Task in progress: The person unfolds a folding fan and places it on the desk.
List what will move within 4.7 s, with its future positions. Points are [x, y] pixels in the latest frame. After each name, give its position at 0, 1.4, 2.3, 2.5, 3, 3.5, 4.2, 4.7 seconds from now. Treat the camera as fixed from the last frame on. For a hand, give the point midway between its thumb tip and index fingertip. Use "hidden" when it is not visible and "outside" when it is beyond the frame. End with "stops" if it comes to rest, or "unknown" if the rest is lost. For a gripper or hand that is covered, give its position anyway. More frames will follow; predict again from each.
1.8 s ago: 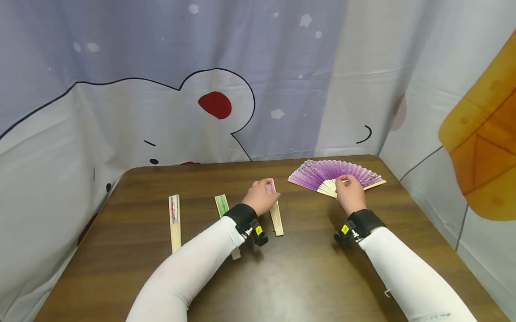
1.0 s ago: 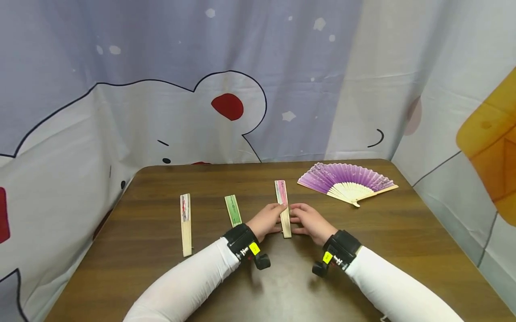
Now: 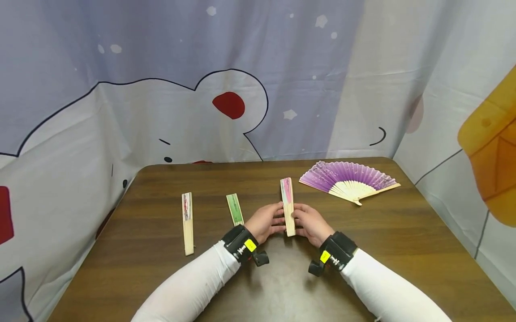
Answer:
pink and white folding fan: [288, 206] [271, 196] [272, 189] [273, 187] [271, 184] [271, 180] [277, 174] [284, 169]
left hand: [281, 203] [266, 199] [261, 197] [259, 196] [252, 193] [251, 191] [244, 188] [244, 188]
right hand: [287, 208] [272, 202] [279, 200] [281, 200] [285, 199] [292, 195] [302, 190] [311, 187]

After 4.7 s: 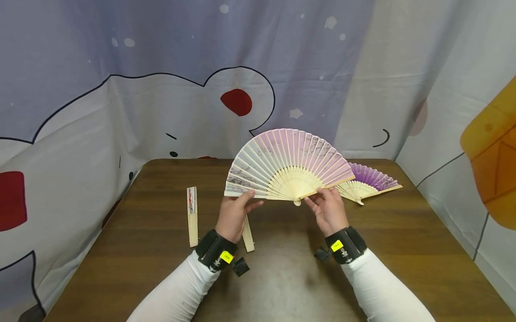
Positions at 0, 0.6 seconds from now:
pink and white folding fan: [290, 166] [310, 172]
right hand: [316, 185] [334, 191]

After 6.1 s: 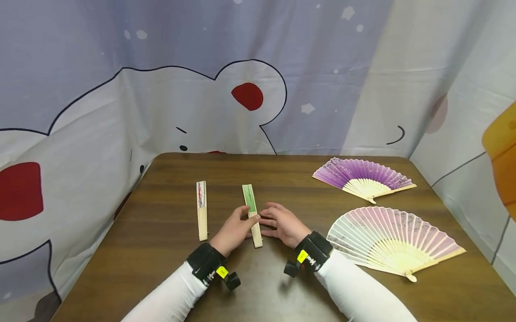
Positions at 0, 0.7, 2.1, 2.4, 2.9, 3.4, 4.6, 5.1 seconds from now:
green folding fan: [252, 215] [260, 215] [289, 197] [290, 199] [292, 201] [293, 198] [292, 191] [291, 186]
left hand: [252, 209] [252, 209] [283, 199] [284, 201] [283, 200] [282, 200] [273, 195] [269, 193]
right hand: [263, 206] [258, 215] [286, 202] [287, 202] [290, 205] [292, 204] [300, 201] [304, 198]

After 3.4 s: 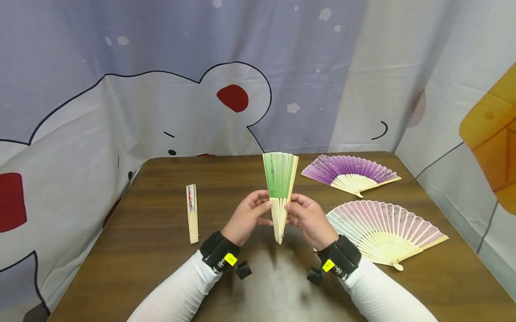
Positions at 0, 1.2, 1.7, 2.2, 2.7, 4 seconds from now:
green folding fan: [280, 194] [280, 187] [279, 182] [278, 180] [277, 176] [280, 172]
left hand: [271, 198] [262, 194] [258, 192] [255, 190] [253, 192] [253, 195]
right hand: [281, 202] [289, 198] [293, 195] [297, 195] [302, 194] [308, 191]

